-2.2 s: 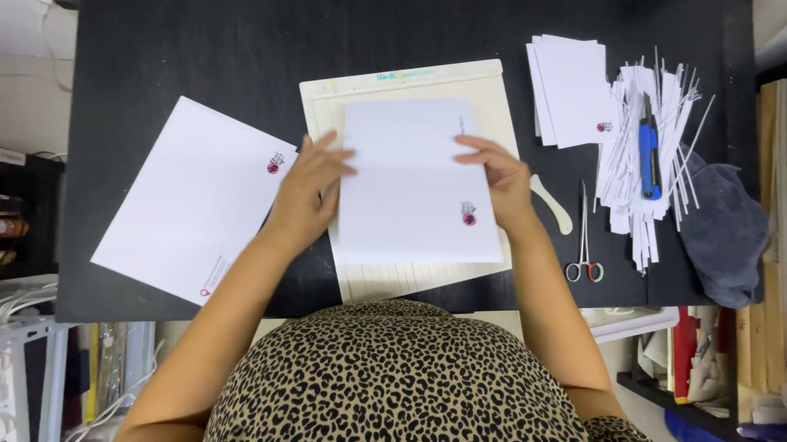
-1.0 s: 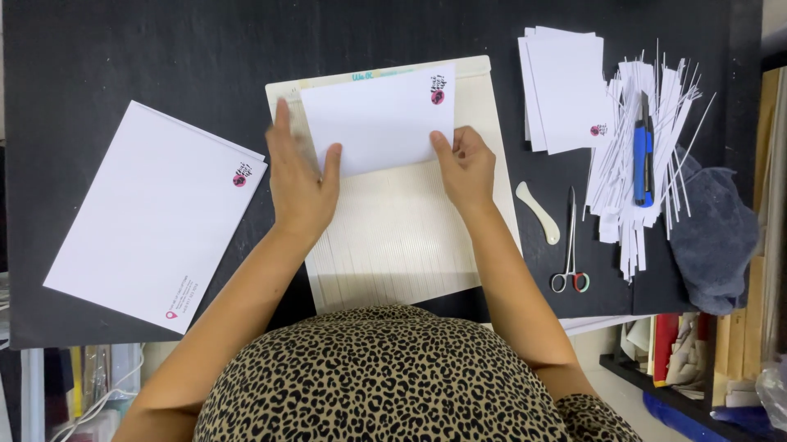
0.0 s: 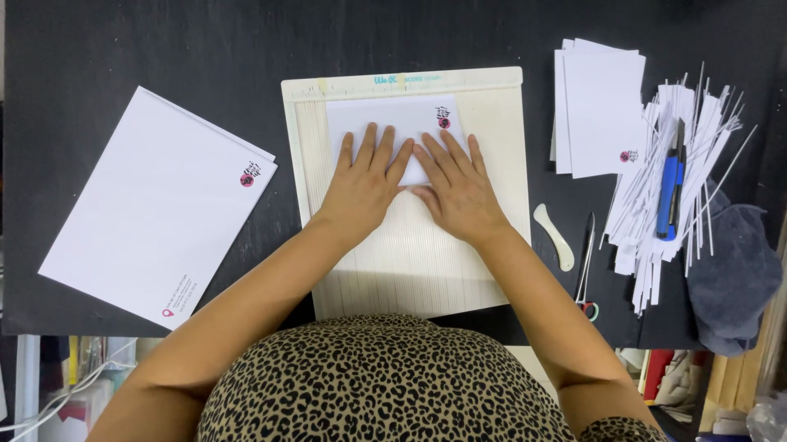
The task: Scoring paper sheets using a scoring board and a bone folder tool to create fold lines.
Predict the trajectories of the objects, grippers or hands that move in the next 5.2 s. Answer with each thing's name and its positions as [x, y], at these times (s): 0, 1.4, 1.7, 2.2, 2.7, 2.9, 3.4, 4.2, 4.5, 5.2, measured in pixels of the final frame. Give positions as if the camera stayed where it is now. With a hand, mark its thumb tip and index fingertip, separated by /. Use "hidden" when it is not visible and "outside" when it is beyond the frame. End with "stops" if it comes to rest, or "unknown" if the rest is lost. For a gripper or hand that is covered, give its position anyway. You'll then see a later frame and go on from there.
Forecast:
cream bone folder: [556, 237] [556, 237] [556, 237] [556, 237] [556, 237] [556, 237] [556, 237] [560, 226] [564, 220] [440, 157]
left hand: [398, 185]/[409, 141] [402, 184]/[407, 137] [404, 184]/[407, 138] [403, 173]/[403, 139] [393, 169]/[407, 136] [394, 171]/[406, 137] [403, 158]/[409, 119] [401, 160]/[420, 126] stops
right hand: [410, 189]/[414, 145] [415, 181]/[411, 142] [415, 181]/[411, 143] [416, 185]/[412, 145] [403, 206]/[412, 146] [401, 209]/[414, 146] [401, 160]/[419, 114] [564, 232]/[567, 231] [565, 226]/[571, 213] [443, 159]/[426, 143]

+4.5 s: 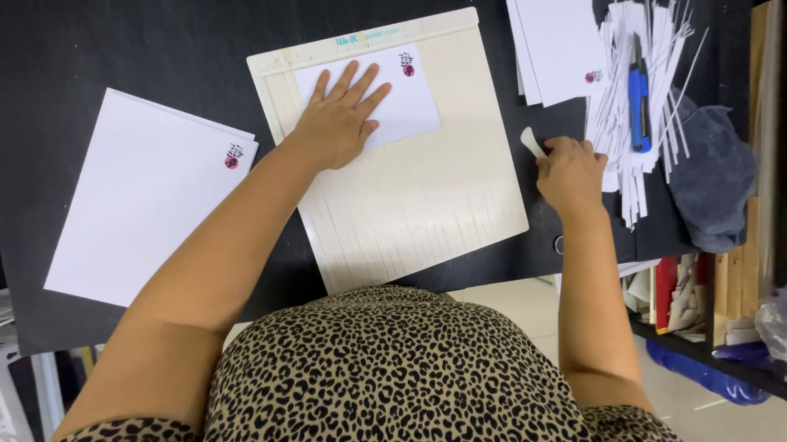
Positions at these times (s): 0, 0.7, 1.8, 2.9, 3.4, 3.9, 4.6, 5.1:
cream bone folder: [542, 153] [412, 111] [400, 132] [428, 91] [457, 129] [451, 129] [370, 154] [346, 168]
left hand: [375, 121]/[387, 85] [375, 120]/[386, 82] [378, 124]/[386, 85] [389, 131]/[398, 94] [389, 131]/[398, 93] [388, 132]/[399, 91] [349, 118]/[397, 93] [359, 134]/[400, 93]
right hand: [544, 159]/[548, 147] [415, 114]/[396, 101] [398, 136]/[385, 129] [430, 92]/[416, 83] [454, 133]/[440, 122] [448, 130]/[434, 124] [370, 179]/[369, 138] [343, 202]/[343, 158]

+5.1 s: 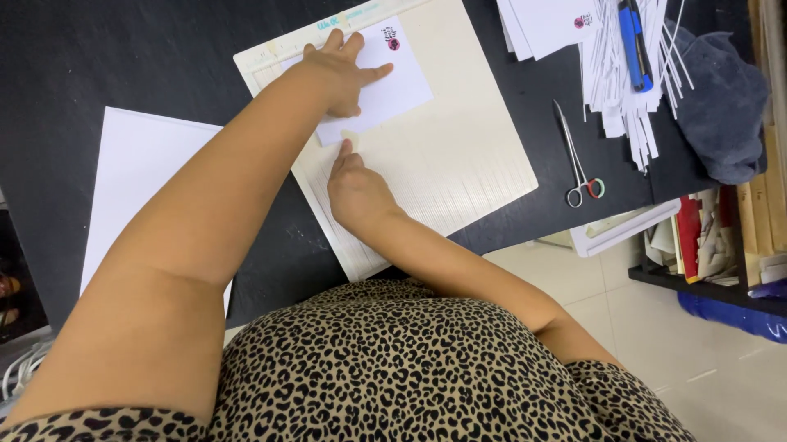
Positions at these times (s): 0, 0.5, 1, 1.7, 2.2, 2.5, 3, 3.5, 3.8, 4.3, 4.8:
white paper sheet with pink logo: [357, 81] [359, 82] [360, 81] [358, 81] [355, 76] [398, 98] [542, 0] [566, 7] [538, 16] stops
white paper sheet with pink logo: [160, 196] [160, 196] [160, 196] [160, 196] [160, 196] [160, 196] [160, 196] [207, 193] [190, 120] [383, 153] [375, 126]
cream bone folder: [349, 150] [317, 177] [355, 144] [385, 127] [514, 102] [542, 126] stops
left hand: [358, 114]/[391, 67] [353, 114]/[392, 68] [318, 141]/[376, 69] [352, 137]/[376, 67] [356, 138]/[381, 65] [385, 126]/[400, 105] [245, 196]/[142, 171] [227, 213]/[127, 192] [113, 180]/[84, 174] [301, 153]/[312, 150] [338, 192]/[332, 159]
right hand: [352, 187]/[345, 144] [328, 207]/[314, 168] [347, 144]/[354, 145] [382, 128]/[386, 129] [511, 98]/[516, 108] [503, 91]/[488, 97] [568, 38]/[614, 22] [568, 62]/[617, 37] [421, 143]/[427, 94] [435, 128]/[437, 115] [434, 122]/[427, 111]

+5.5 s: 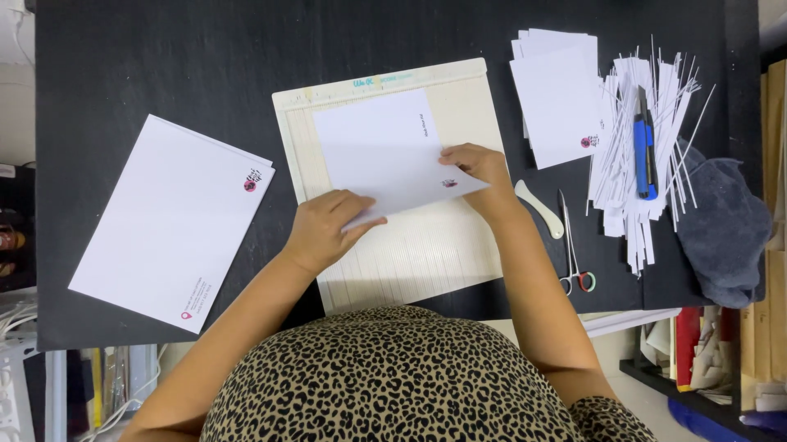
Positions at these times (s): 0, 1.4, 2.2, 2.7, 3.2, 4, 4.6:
white paper sheet with pink logo: [387, 163] [370, 126] [369, 120] [370, 121] [371, 119] [382, 126] [378, 139]
cream bone folder: [541, 209] [541, 209] [541, 209] [541, 209] [541, 209] [539, 204] [451, 163]
left hand: [381, 219]/[372, 204] [389, 177]/[389, 130] [388, 178]/[387, 126] [389, 176]/[387, 125] [390, 167]/[388, 124] [389, 158]/[396, 124] [389, 159]/[402, 128]
right hand: [442, 172]/[438, 164] [400, 170]/[394, 134] [395, 172]/[393, 131] [396, 173]/[392, 133] [392, 181]/[394, 136] [546, 216]/[545, 193] [456, 170]/[449, 155]

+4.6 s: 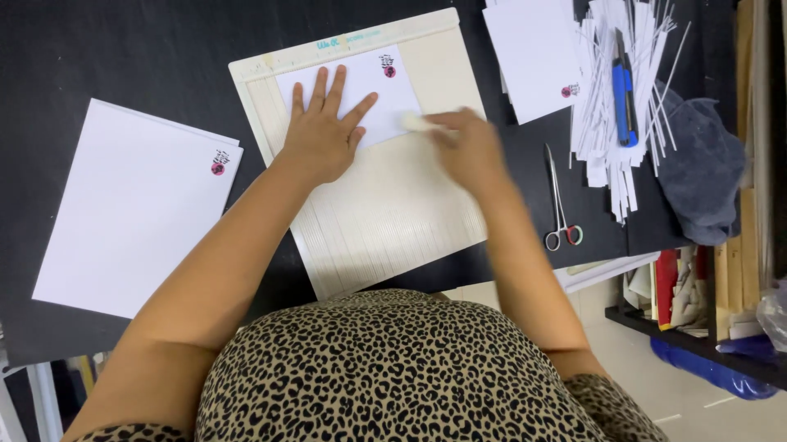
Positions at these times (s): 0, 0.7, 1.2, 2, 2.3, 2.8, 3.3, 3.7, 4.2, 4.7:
cream bone folder: [429, 126] [451, 135] [391, 146] [414, 130] [426, 130] [356, 161] [315, 178] [354, 166] [376, 157] [485, 138]
left hand: [363, 127]/[374, 92] [363, 128]/[372, 94] [364, 128]/[374, 93] [363, 129]/[373, 94] [357, 122]/[376, 95] [357, 122]/[376, 95] [356, 126]/[378, 95] [316, 149]/[361, 104] [298, 157]/[357, 106] [312, 172]/[357, 107]
right hand: [435, 134]/[426, 118] [456, 138]/[449, 128] [388, 148]/[386, 140] [413, 130]/[411, 121] [430, 141]/[431, 128] [354, 195]/[361, 151] [326, 218]/[317, 174] [380, 178]/[361, 161] [377, 155]/[371, 145] [481, 136]/[479, 129]

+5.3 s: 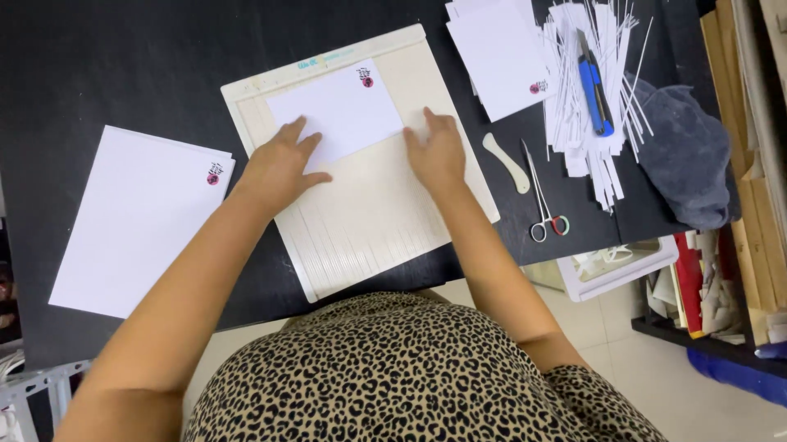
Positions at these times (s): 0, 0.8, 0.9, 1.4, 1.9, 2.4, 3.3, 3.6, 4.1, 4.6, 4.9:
white paper sheet with pink logo: [336, 114] [510, 36] [508, 46] [504, 54] stops
white paper sheet with pink logo: [143, 223] [143, 223] [143, 223] [142, 221] [311, 142] [350, 142] [333, 106] stops
left hand: [328, 180]/[316, 137] [159, 230]/[47, 210] [157, 233]/[74, 210] [120, 216]/[67, 212] [185, 139]/[195, 146] [320, 191]/[310, 174] [336, 136]/[338, 112] [349, 147]/[337, 103] stops
right hand: [408, 130]/[428, 112] [516, 100]/[530, 100] [509, 100]/[526, 99] [447, 126]/[462, 112] [354, 145]/[355, 110] [382, 157]/[380, 136] [355, 125]/[349, 108] [351, 141]/[340, 108] stops

